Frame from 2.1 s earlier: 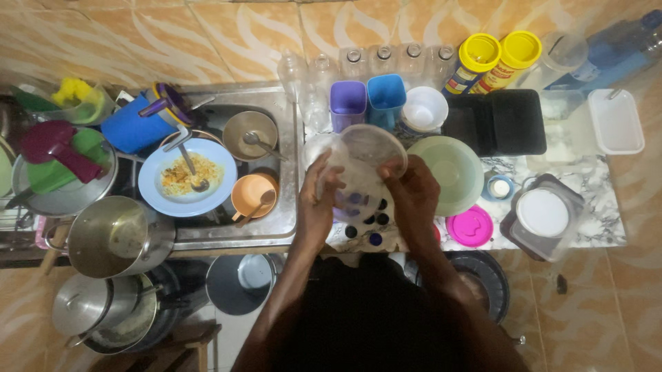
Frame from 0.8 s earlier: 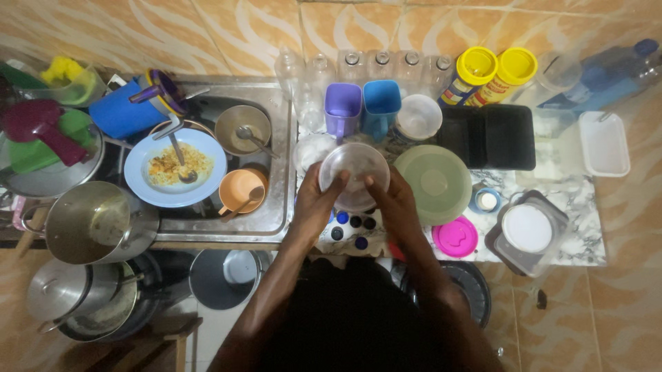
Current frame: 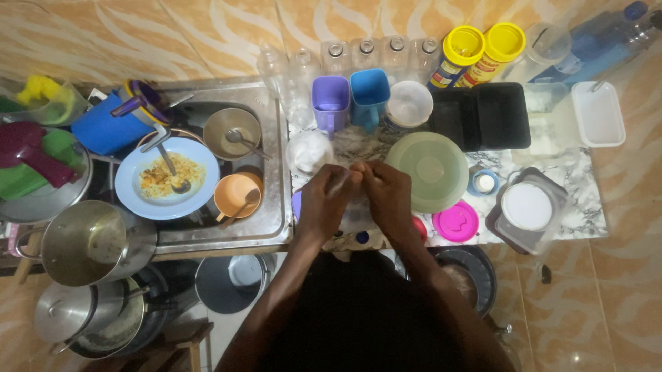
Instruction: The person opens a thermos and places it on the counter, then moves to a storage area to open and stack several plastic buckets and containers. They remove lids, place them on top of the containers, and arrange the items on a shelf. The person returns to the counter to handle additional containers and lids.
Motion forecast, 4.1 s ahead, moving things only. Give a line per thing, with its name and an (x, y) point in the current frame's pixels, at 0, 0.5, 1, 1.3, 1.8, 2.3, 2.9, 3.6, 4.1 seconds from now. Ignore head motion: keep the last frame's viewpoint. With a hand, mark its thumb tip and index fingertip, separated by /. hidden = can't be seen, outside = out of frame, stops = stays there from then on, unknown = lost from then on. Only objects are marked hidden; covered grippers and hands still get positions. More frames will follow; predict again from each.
clear round plastic tub: (354, 198) (352, 190) (355, 200) (355, 190) (356, 195) (355, 198) (343, 193) (345, 163) (359, 150)
clear round plastic lid: (354, 188) (352, 182) (355, 191) (355, 183) (356, 186) (355, 189) (344, 187) (345, 160) (359, 148)
left hand: (358, 177)/(349, 176) (334, 166)/(340, 167) (353, 163)/(354, 179) (322, 162)/(340, 166) (351, 169)/(353, 169) (345, 171)/(352, 182) (305, 167)/(330, 181) (315, 165)/(315, 157) (317, 172)/(324, 167)
right hand: (360, 163)/(355, 165) (379, 163)/(359, 171) (358, 176)/(358, 174) (390, 156)/(369, 178) (378, 155)/(360, 168) (362, 171)/(365, 178) (345, 189)/(350, 183) (361, 176)/(356, 185) (365, 171)/(352, 175)

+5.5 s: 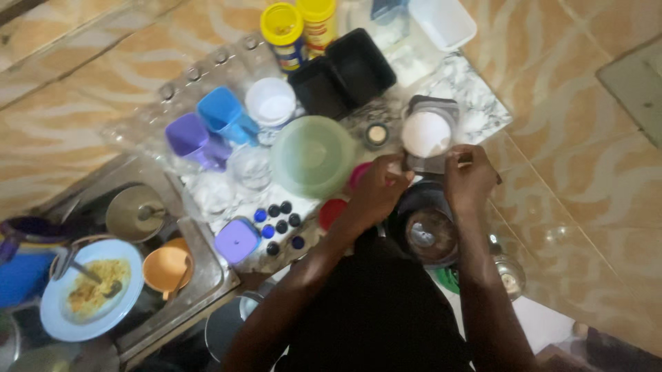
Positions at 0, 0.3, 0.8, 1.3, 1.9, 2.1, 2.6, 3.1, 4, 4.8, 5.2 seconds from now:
clear round plastic tub: (212, 192) (212, 192) (212, 192) (212, 192) (212, 192) (212, 192) (212, 192) (185, 214) (204, 231) (226, 243) (234, 239)
clear round plastic lid: (428, 134) (432, 130) (433, 129) (420, 120) (250, 213) (219, 243) (184, 257) (176, 251) (198, 231) (218, 237) (224, 232)
left hand: (411, 175)/(399, 157) (438, 140)/(415, 118) (446, 138)/(422, 115) (420, 141)/(389, 111) (200, 229)/(212, 202) (193, 258)/(178, 233) (140, 268)/(145, 261) (121, 260)/(129, 249) (164, 239)/(153, 231) (183, 232)/(195, 234) (196, 229)/(206, 229)
right hand: (451, 152)/(458, 148) (464, 139)/(471, 135) (459, 132)/(464, 137) (455, 123)/(444, 129) (277, 218)/(261, 211) (245, 242)/(221, 239) (211, 211)/(235, 218) (188, 228)/(198, 236) (194, 213)/(192, 210) (196, 236)/(196, 224) (188, 207)/(208, 220)

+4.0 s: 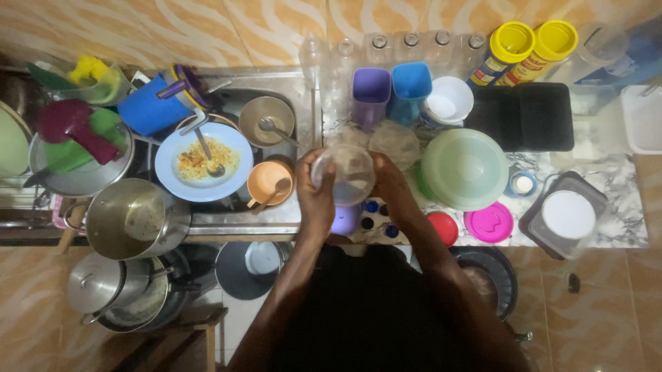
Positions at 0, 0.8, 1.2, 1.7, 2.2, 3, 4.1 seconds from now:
clear round plastic tub: (344, 176) (367, 199) (372, 199) (380, 187) (384, 181) (353, 177) (343, 149)
clear round plastic lid: (342, 174) (369, 190) (373, 189) (381, 178) (386, 172) (355, 170) (342, 143)
left hand: (333, 165)/(324, 153) (366, 171)/(363, 176) (375, 174)/(372, 179) (385, 172)/(368, 162) (388, 165)/(376, 157) (337, 161)/(341, 169) (333, 155)/(316, 142)
right hand: (378, 160)/(362, 154) (377, 181)/(377, 170) (391, 154)/(378, 172) (423, 144)/(388, 152) (424, 147)/(398, 152) (372, 154)/(359, 155) (358, 162)/(368, 148)

